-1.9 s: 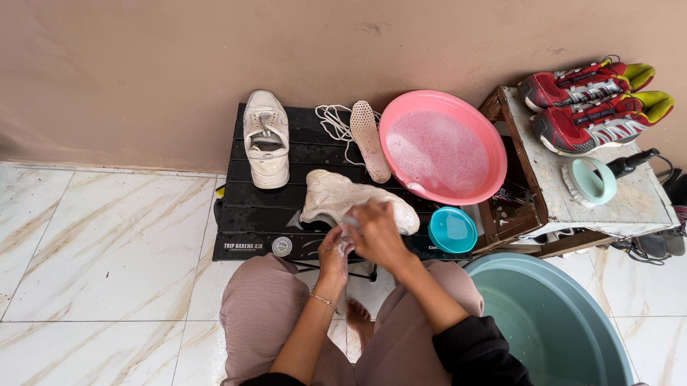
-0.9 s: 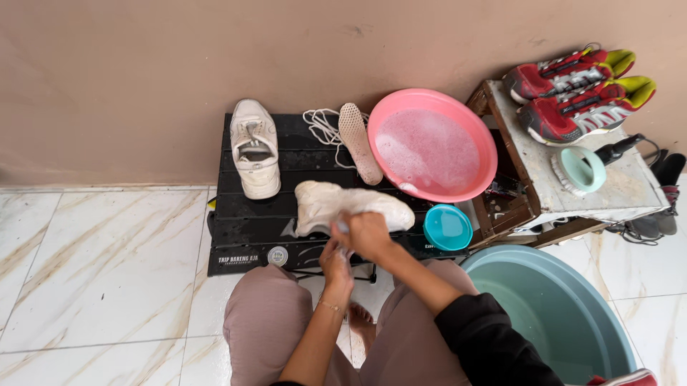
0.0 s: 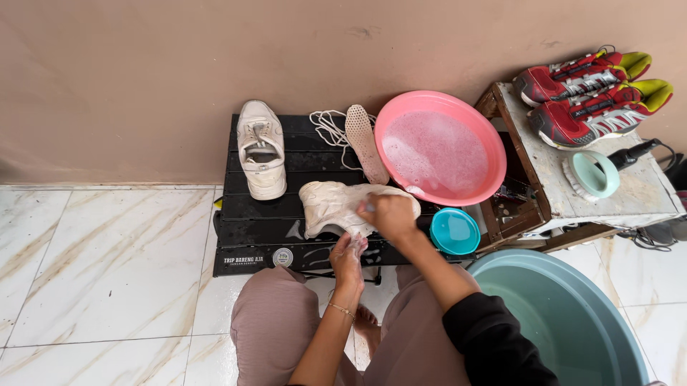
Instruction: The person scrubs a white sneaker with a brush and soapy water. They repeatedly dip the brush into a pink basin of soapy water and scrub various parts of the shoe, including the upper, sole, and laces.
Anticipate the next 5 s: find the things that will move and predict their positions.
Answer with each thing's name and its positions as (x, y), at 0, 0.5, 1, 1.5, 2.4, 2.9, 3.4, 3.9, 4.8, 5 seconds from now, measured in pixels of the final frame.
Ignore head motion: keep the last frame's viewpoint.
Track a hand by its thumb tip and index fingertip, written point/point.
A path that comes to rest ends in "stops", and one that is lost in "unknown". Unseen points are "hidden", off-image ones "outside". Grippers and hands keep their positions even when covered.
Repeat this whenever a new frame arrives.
white sneaker: (349, 208) (349, 206) (349, 208) (331, 228) (333, 222) (340, 224) (325, 220) (321, 224) stops
gray-blue scrub brush: (368, 207) (366, 215) (369, 205) (377, 194) (375, 199) (365, 215) (385, 195) (340, 215) (371, 184) (340, 214)
left hand: (359, 241)/(355, 231) (354, 244)/(350, 233) (356, 240)/(352, 232) (353, 256)/(349, 248) (339, 212)/(333, 186) (339, 217)/(338, 188) (321, 220)/(325, 189) (330, 226)/(331, 194) (330, 231)/(326, 202) (327, 229)/(324, 202)
right hand: (361, 212)/(368, 203) (355, 223)/(361, 211) (361, 208)/(370, 201) (364, 190)/(379, 193) (367, 199)/(371, 196) (357, 223)/(360, 219) (377, 194)/(384, 192) (325, 218)/(336, 213) (363, 184)/(373, 182) (331, 216)/(338, 213)

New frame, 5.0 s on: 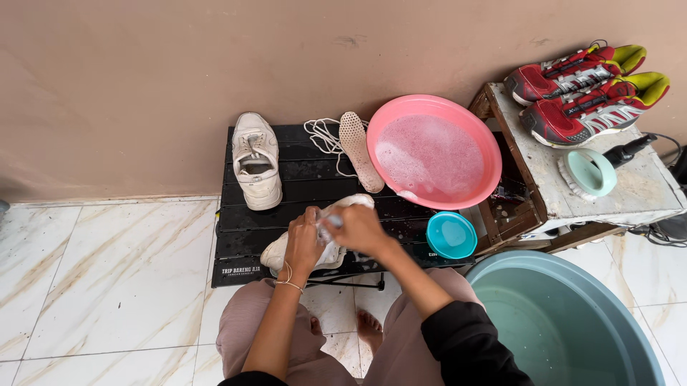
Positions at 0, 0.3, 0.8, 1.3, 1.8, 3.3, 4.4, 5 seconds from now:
white sneaker: (319, 235) (318, 236) (318, 237) (318, 235) (324, 231) (327, 223) stops
gray-blue scrub brush: (332, 223) (324, 221) (354, 198) (353, 203) (390, 201) (396, 185) (370, 205) (380, 192)
left hand: (322, 238)/(317, 211) (325, 233)/(313, 206) (327, 238)/(313, 210) (325, 236)/(316, 210) (338, 234)/(328, 196) (337, 219)/(341, 192) (340, 205)/(343, 179) (338, 204)/(336, 178)
right hand: (322, 225)/(330, 222) (317, 223)/(327, 221) (347, 200)/(357, 198) (346, 206)/(360, 203) (389, 201)/(389, 193) (389, 174)/(399, 190) (360, 192)/(370, 211) (373, 181)/(382, 199)

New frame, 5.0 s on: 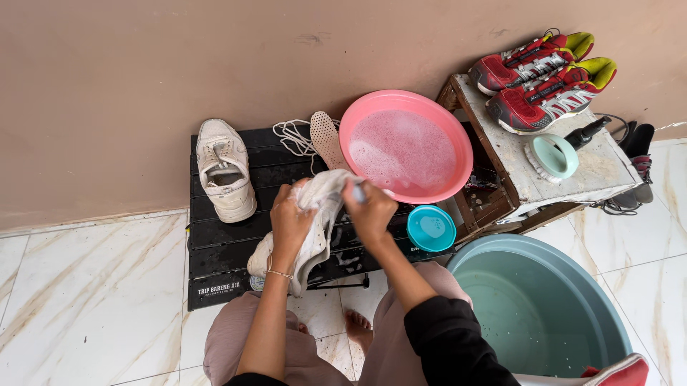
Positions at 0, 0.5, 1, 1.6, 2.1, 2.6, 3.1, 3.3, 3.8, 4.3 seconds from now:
white sneaker: (309, 227) (311, 229) (313, 230) (295, 232) (293, 240) (327, 215) (323, 216) (314, 217) (296, 220) (293, 228)
gray-blue scrub brush: (357, 192) (333, 209) (346, 196) (367, 181) (334, 206) (368, 211) (364, 192) (361, 190) (371, 213) (355, 206)
left hand: (315, 208)/(311, 180) (310, 204)/(304, 180) (315, 200)/(308, 179) (320, 220)/(323, 189) (323, 216)/(323, 198) (322, 197)/(304, 174) (321, 191)/(302, 171) (320, 194)/(301, 171) (328, 212)/(319, 185) (334, 219)/(334, 196)
right hand: (350, 182)/(360, 198) (314, 217)/(329, 219) (334, 189)/(346, 202) (364, 167)/(373, 183) (323, 199)/(334, 207) (365, 178)/(364, 189) (362, 183)/(365, 203) (359, 173)/(367, 192) (369, 184)/(370, 195) (351, 195)/(358, 210)

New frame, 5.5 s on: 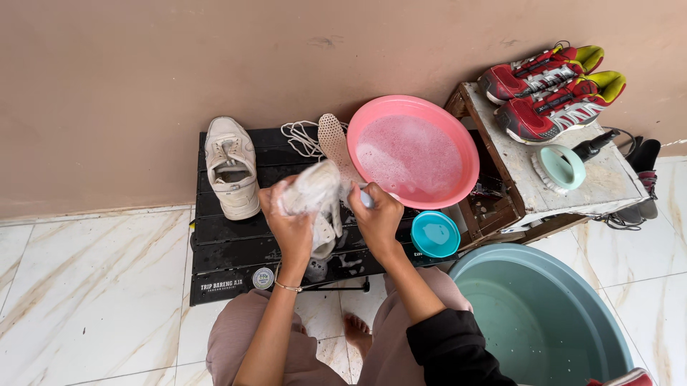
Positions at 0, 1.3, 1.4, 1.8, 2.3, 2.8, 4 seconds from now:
white sneaker: (319, 206) (302, 230) (301, 231) (298, 236) (299, 236) (293, 235) (293, 231)
gray-blue scrub brush: (361, 196) (378, 199) (377, 203) (376, 203) (373, 210) (348, 215) (330, 227)
left hand: (315, 205)/(295, 182) (272, 235)/(261, 248) (280, 212)/(219, 226) (352, 220)/(343, 214) (347, 225)/(348, 204) (313, 238)/(318, 201) (304, 245)/(308, 201)
right hand: (356, 185)/(364, 204) (370, 198)/(377, 192) (371, 200)/(377, 193) (364, 201)/(380, 205) (368, 205)/(374, 201) (342, 217)/(348, 208) (321, 232)/(326, 224)

